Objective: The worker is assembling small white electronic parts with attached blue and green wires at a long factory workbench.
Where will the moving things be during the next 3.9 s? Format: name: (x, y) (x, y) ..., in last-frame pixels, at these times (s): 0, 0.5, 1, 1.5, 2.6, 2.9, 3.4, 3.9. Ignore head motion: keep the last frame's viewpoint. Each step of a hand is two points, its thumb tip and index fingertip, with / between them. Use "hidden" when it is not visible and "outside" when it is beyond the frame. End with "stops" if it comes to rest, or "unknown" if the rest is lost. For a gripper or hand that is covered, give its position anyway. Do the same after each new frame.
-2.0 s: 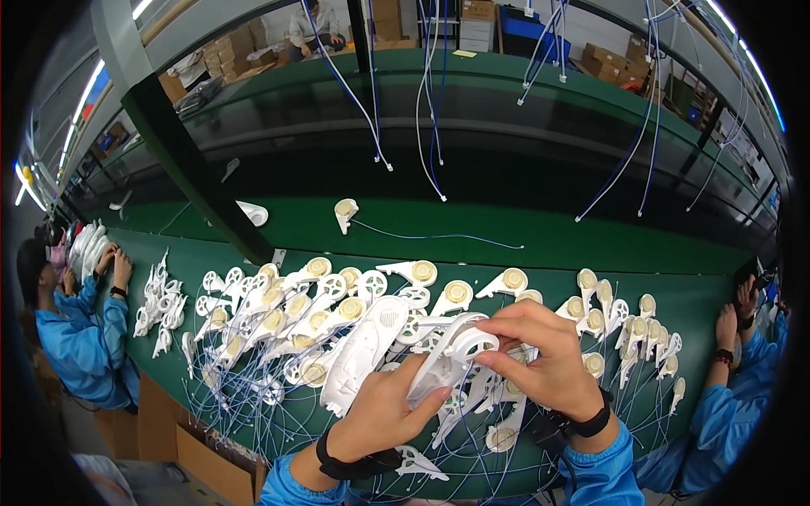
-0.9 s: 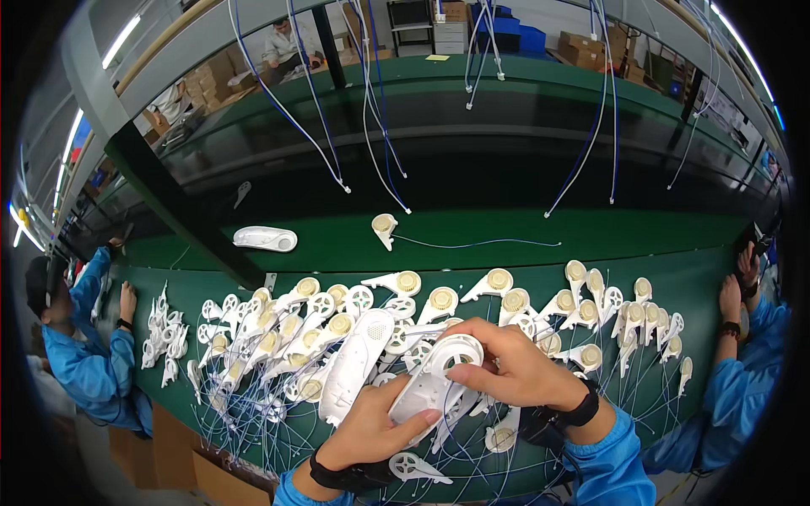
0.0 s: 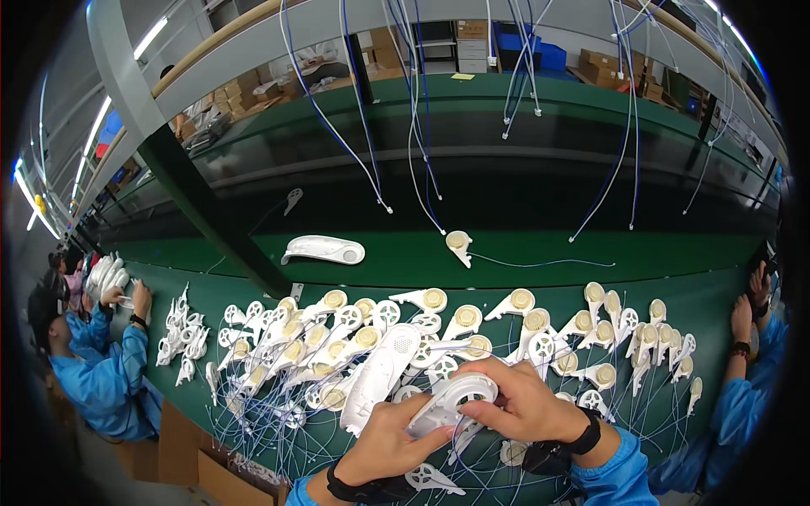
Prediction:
curved white plastic shell: (445, 405) (473, 374) (632, 213) (652, 209) hidden hidden hidden hidden
curved white plastic shell: (324, 249) (324, 249) (324, 249) (324, 249) (369, 272) (282, 384) outside (159, 452)
white round wired speaker part: (458, 243) (458, 243) (458, 243) (458, 243) (451, 267) (450, 345) (345, 466) (419, 429)
left hand: (452, 431)/(444, 406) (437, 406)/(401, 351) (420, 396)/(400, 353) (423, 394)/(410, 366) (452, 380)/(443, 368) (445, 357)/(449, 347) (468, 401)/(506, 389) (417, 378)/(434, 325)
right hand: (462, 414)/(458, 375) (509, 337)/(499, 329) (662, 226)/(656, 243) (587, 254)/(592, 252) (487, 267)/(493, 230) (520, 317)/(511, 281) (519, 383)/(481, 353) (563, 331)/(548, 300)

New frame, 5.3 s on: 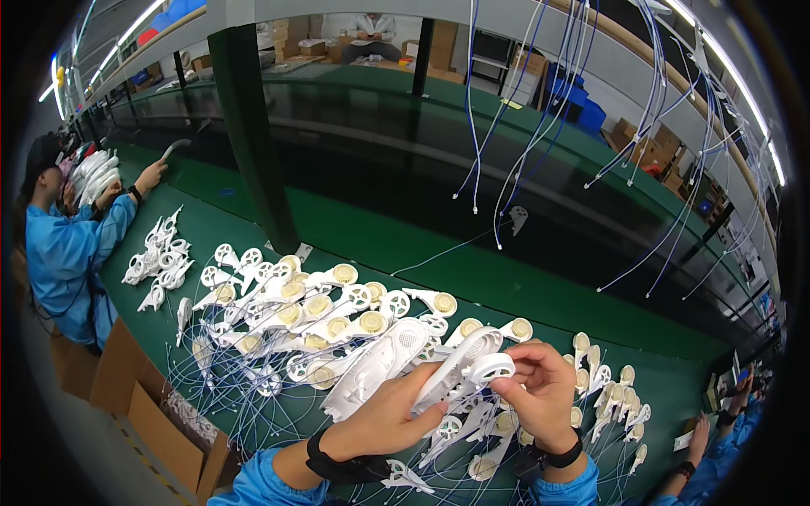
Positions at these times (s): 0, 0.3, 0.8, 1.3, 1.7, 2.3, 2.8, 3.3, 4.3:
curved white plastic shell: (453, 367) (451, 371) (451, 373) (445, 373) (459, 389) (461, 394) (460, 385) (557, 255) (564, 284)
left hand: (447, 409)/(450, 373) (450, 407)/(449, 376) (453, 406)/(450, 379) (453, 404)/(446, 383) (456, 415)/(450, 398) (452, 422)/(445, 400) (450, 420)/(440, 386) (428, 391)/(403, 330) (437, 391)/(438, 368)
right hand: (493, 385)/(504, 353) (485, 380)/(500, 351) (491, 384)/(506, 359) (485, 379)/(503, 352) (477, 392)/(487, 360) (479, 388)/(478, 365) (482, 374)/(474, 358) (599, 276)/(586, 289) (618, 298)/(618, 299)

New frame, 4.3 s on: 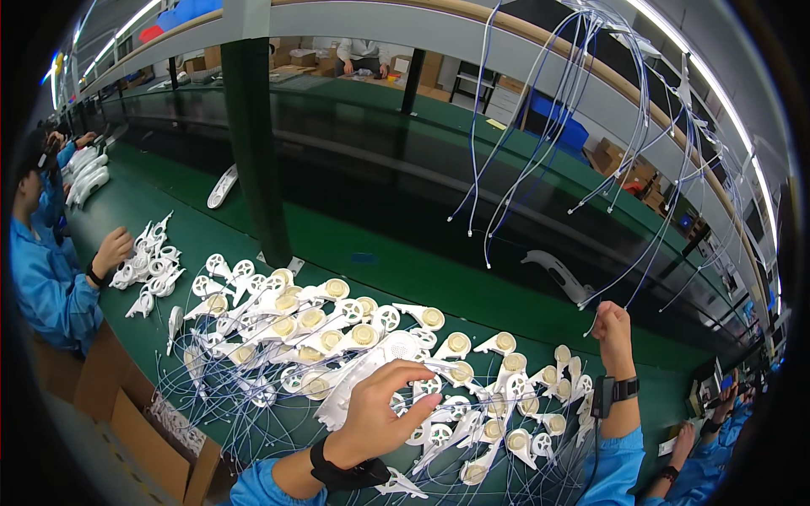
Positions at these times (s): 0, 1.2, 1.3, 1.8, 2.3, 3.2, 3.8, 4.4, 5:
curved white plastic shell: (223, 187) (223, 187) (223, 187) (223, 187) (223, 187) (223, 187) (371, 222) (391, 224) (317, 281)
small blue plastic scrap: (362, 257) (362, 257) (362, 257) (443, 288) (473, 289) hidden hidden hidden hidden
left hand: (433, 398)/(433, 377) (430, 384)/(435, 377) (436, 388)/(437, 382) (447, 394)/(444, 389) (449, 395)/(447, 391) (433, 390)/(433, 385) (364, 250)/(346, 240) (386, 253)/(362, 239) (328, 309)/(332, 304)
right hand: (600, 312)/(599, 313) (463, 365)/(461, 363) (464, 324)/(464, 323) (466, 289)/(458, 285) (488, 293)/(487, 290) (507, 359)/(522, 344) (522, 352)/(532, 335) (519, 353)/(529, 337) (473, 318)/(478, 305)

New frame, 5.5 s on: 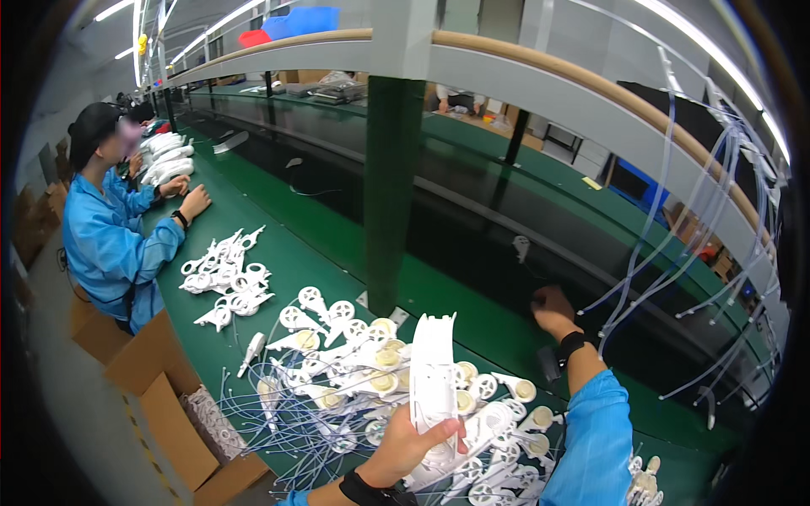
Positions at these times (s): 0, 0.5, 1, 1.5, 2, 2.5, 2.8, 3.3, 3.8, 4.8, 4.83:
curved white plastic shell: (433, 386) (428, 387) (437, 399) (452, 417) (424, 428) (484, 427) (491, 404) (537, 429) (552, 501) (584, 442) (584, 442)
white round wired speaker part: (520, 247) (520, 247) (547, 345) (573, 348) (569, 402) hidden hidden (595, 453) (626, 477) (618, 445) (618, 445)
left hand: (460, 426)/(459, 413) (471, 423)/(478, 414) (453, 419)/(465, 411) (457, 416)/(470, 409) (450, 402)/(464, 399) (479, 406)/(492, 399) (462, 385)/(491, 365) (516, 460)/(539, 390) (554, 469)/(562, 468) (547, 463)/(558, 435) (548, 463)/(557, 434)
right hand: (534, 305)/(537, 297) (549, 297)/(554, 289) (572, 368)/(573, 370) (562, 347)/(579, 332) (569, 396)/(578, 384) outside/(690, 474) (622, 504)/(620, 482) (587, 453)/(583, 433) (608, 486)/(604, 467) (598, 451)/(608, 431) (599, 451)/(609, 430)

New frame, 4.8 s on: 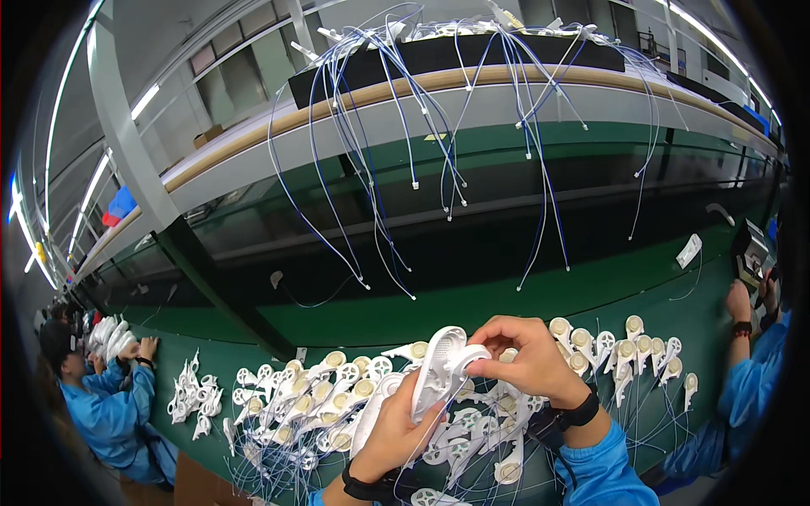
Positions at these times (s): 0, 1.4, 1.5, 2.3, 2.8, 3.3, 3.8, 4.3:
curved white plastic shell: (435, 373) (442, 380) (442, 380) (442, 382) (446, 384) (443, 390) (449, 392) (433, 390)
white round wired speaker part: (470, 361) (463, 359) (463, 359) (464, 362) (467, 366) (470, 373) (470, 373) (453, 374)
left hand: (441, 402)/(437, 374) (447, 405)/(444, 386) (447, 405)/(444, 387) (449, 405)/(450, 385) (449, 409)/(450, 392) (450, 413)/(445, 398) (458, 419)/(449, 398) (452, 407)/(435, 386)
right hand: (469, 372)/(472, 349) (463, 372)/(460, 338) (463, 372)/(461, 338) (462, 376)/(457, 351) (464, 379)/(455, 346) (458, 392)/(451, 352) (451, 395)/(452, 363) (441, 384)/(446, 374)

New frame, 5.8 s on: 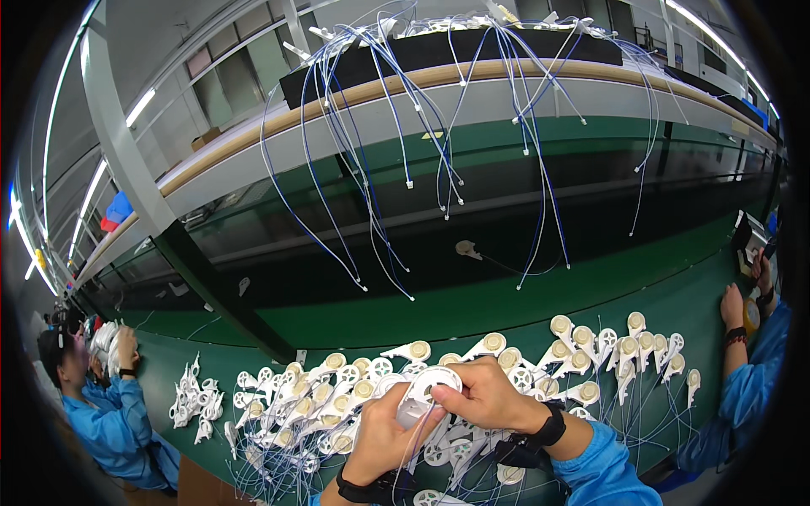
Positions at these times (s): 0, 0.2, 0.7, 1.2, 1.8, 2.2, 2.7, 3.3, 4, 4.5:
curved white plastic shell: (424, 395) (425, 392) (440, 315) (440, 262) stops
white round wired speaker part: (467, 249) (467, 249) (467, 249) (467, 249) (472, 254) (374, 379) (352, 393) (362, 392) (410, 389) (417, 386)
curved white plastic shell: (383, 387) (383, 387) (383, 387) (383, 387) (383, 387) (383, 387) (379, 416) (340, 396) (394, 388) (404, 384)
left hand: (444, 411)/(426, 392) (451, 410)/(429, 377) (295, 356)/(309, 335) (280, 359)/(280, 339) (357, 366)/(350, 356) (394, 402)/(369, 398) (404, 400)/(384, 397) (363, 364)/(369, 349) (427, 389)/(413, 361) (430, 395)/(413, 353)
right hand: (431, 396)/(437, 390) (435, 386)/(440, 382) (495, 280)/(495, 308) (528, 268)/(529, 263) (543, 261)/(545, 255) (524, 344)/(519, 338) (468, 384)/(457, 374) (428, 412)/(409, 386) (432, 406)/(426, 372) (438, 399)/(432, 367)

